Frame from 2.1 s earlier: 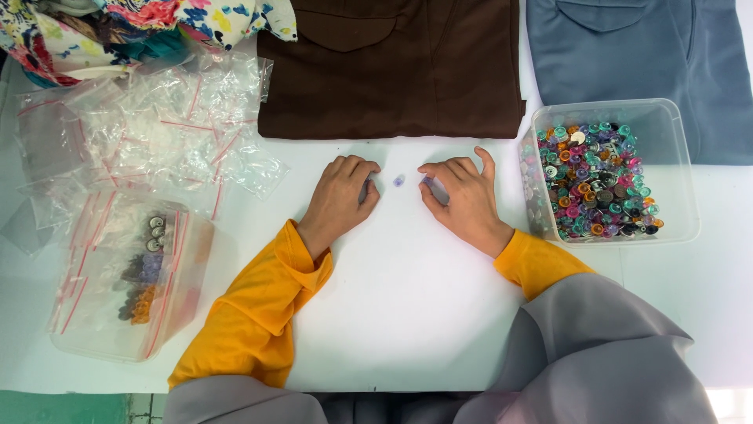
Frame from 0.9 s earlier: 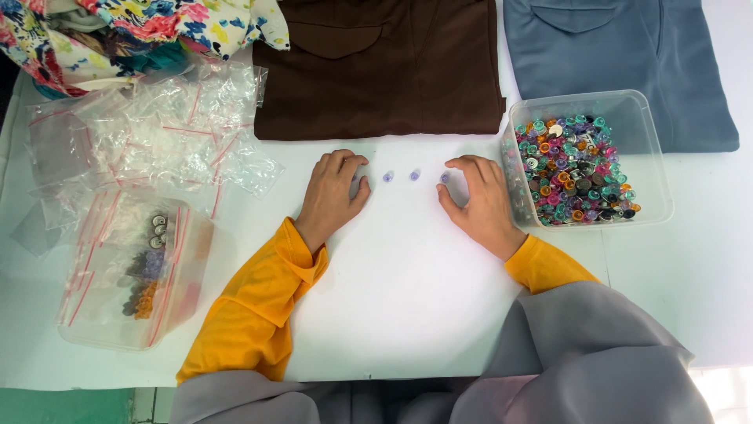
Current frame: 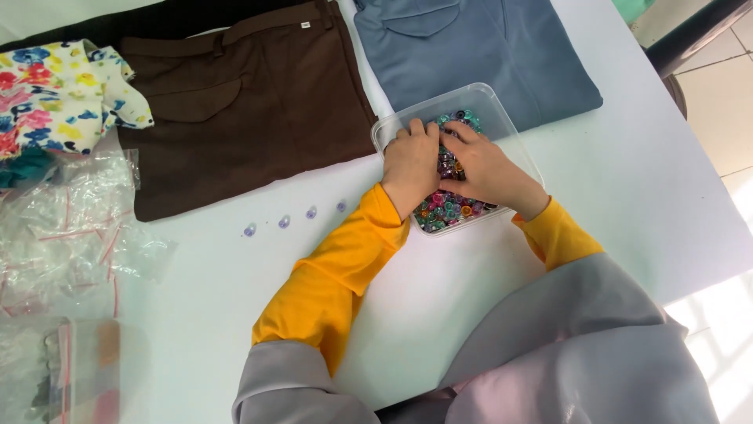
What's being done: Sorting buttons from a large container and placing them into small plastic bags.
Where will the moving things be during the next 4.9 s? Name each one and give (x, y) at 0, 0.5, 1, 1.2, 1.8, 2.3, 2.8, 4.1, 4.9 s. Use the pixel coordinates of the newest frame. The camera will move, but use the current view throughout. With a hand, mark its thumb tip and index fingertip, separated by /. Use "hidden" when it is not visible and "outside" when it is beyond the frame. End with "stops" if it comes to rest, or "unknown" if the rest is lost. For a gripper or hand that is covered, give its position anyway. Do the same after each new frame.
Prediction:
left hand: (433, 176)/(427, 137) (443, 147)/(452, 126) (437, 128)/(457, 114) (437, 132)/(455, 115) (444, 138)/(455, 114) (444, 136)/(458, 121) (447, 149)/(452, 150) (386, 213)/(390, 206) (313, 242)/(300, 235)
right hand: (433, 186)/(431, 138) (466, 143)/(453, 126) (473, 148)/(466, 120) (468, 155)/(467, 124) (482, 140)/(468, 120) (479, 139)/(462, 128) (459, 167)/(459, 157) (410, 267)/(409, 260) (330, 228)/(332, 214)

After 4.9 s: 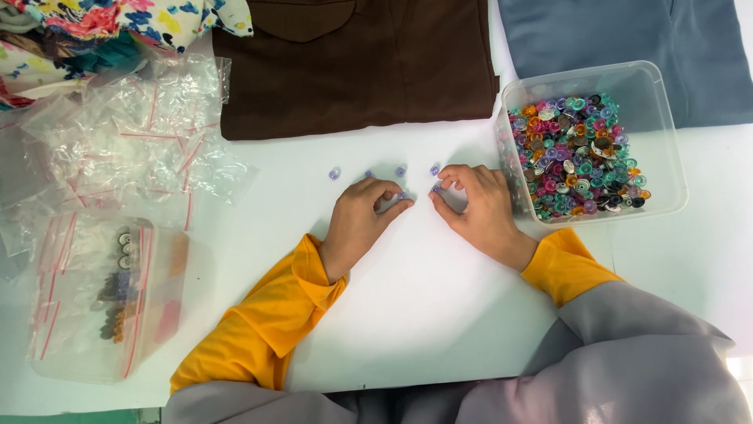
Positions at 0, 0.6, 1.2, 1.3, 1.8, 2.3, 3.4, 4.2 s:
translucent purple button: (401, 197) (404, 194) (404, 194) (404, 194) (404, 194) (404, 194) hidden (373, 194)
left hand: (408, 204)/(397, 194) (426, 214)/(410, 189) (549, 150)/(550, 152) (553, 148)/(545, 153) (552, 153)/(558, 141) (564, 153)/(567, 142) (336, 204)/(339, 196) (333, 205)/(335, 195)
right hand: (432, 193)/(441, 179) (442, 216)/(447, 199) (567, 166)/(573, 142) (570, 161)/(571, 145) (579, 163)/(579, 145) (575, 156)/(581, 140) (376, 220)/(382, 212) (364, 203)/(367, 194)

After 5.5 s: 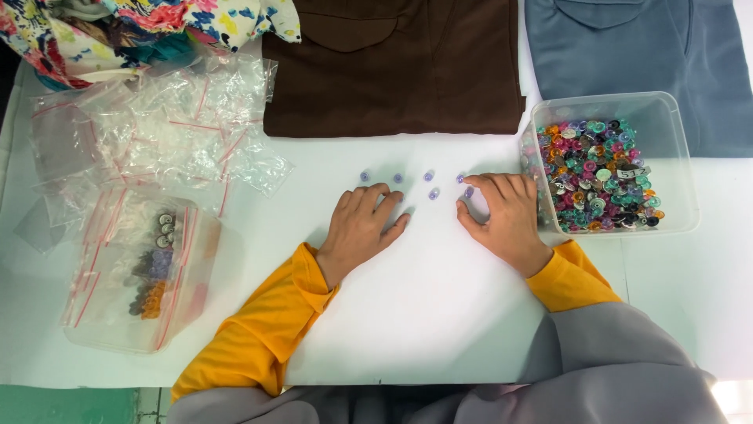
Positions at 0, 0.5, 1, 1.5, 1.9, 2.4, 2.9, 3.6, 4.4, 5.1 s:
left hand: (404, 214)/(399, 196) (402, 198)/(395, 187) (449, 249)/(451, 237) (565, 183)/(569, 163) (561, 157)/(566, 152) (610, 147)/(620, 135) (616, 171)/(639, 142) (578, 167)/(591, 152) (587, 161)/(591, 158) (581, 160)/(577, 169)
right hand: (458, 201)/(464, 179) (459, 195)/(467, 180) (471, 252)/(472, 244) (608, 201)/(619, 147) (596, 185)/(606, 152) (659, 155)/(658, 133) (675, 152)/(666, 131) (637, 180)/(632, 165) (634, 184)/(627, 160) (621, 187)/(604, 176)

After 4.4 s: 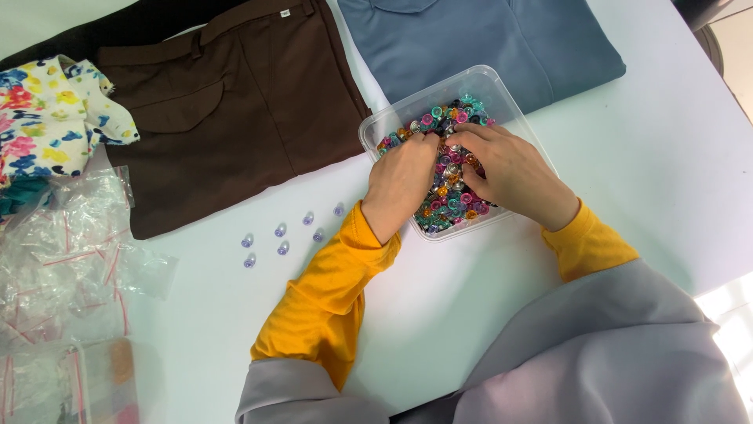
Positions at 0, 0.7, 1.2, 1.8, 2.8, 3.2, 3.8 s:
translucent purple button: hidden hidden hidden (420, 152) (186, 286) (183, 285) (170, 299)
translucent purple button: hidden hidden hidden (468, 143) (204, 269) (200, 261) (163, 289)
left hand: (426, 156)/(431, 150) (422, 156)/(419, 167) (423, 160)/(424, 155) (431, 149)/(435, 143) (209, 283)/(186, 266) (207, 283)/(184, 268) (148, 315)/(117, 298)
right hand: (467, 167)/(452, 146) (462, 171)/(448, 163) (462, 182)/(458, 166) (478, 141)/(454, 134) (216, 267)/(205, 266) (218, 263)/(197, 257) (130, 337)/(105, 315)

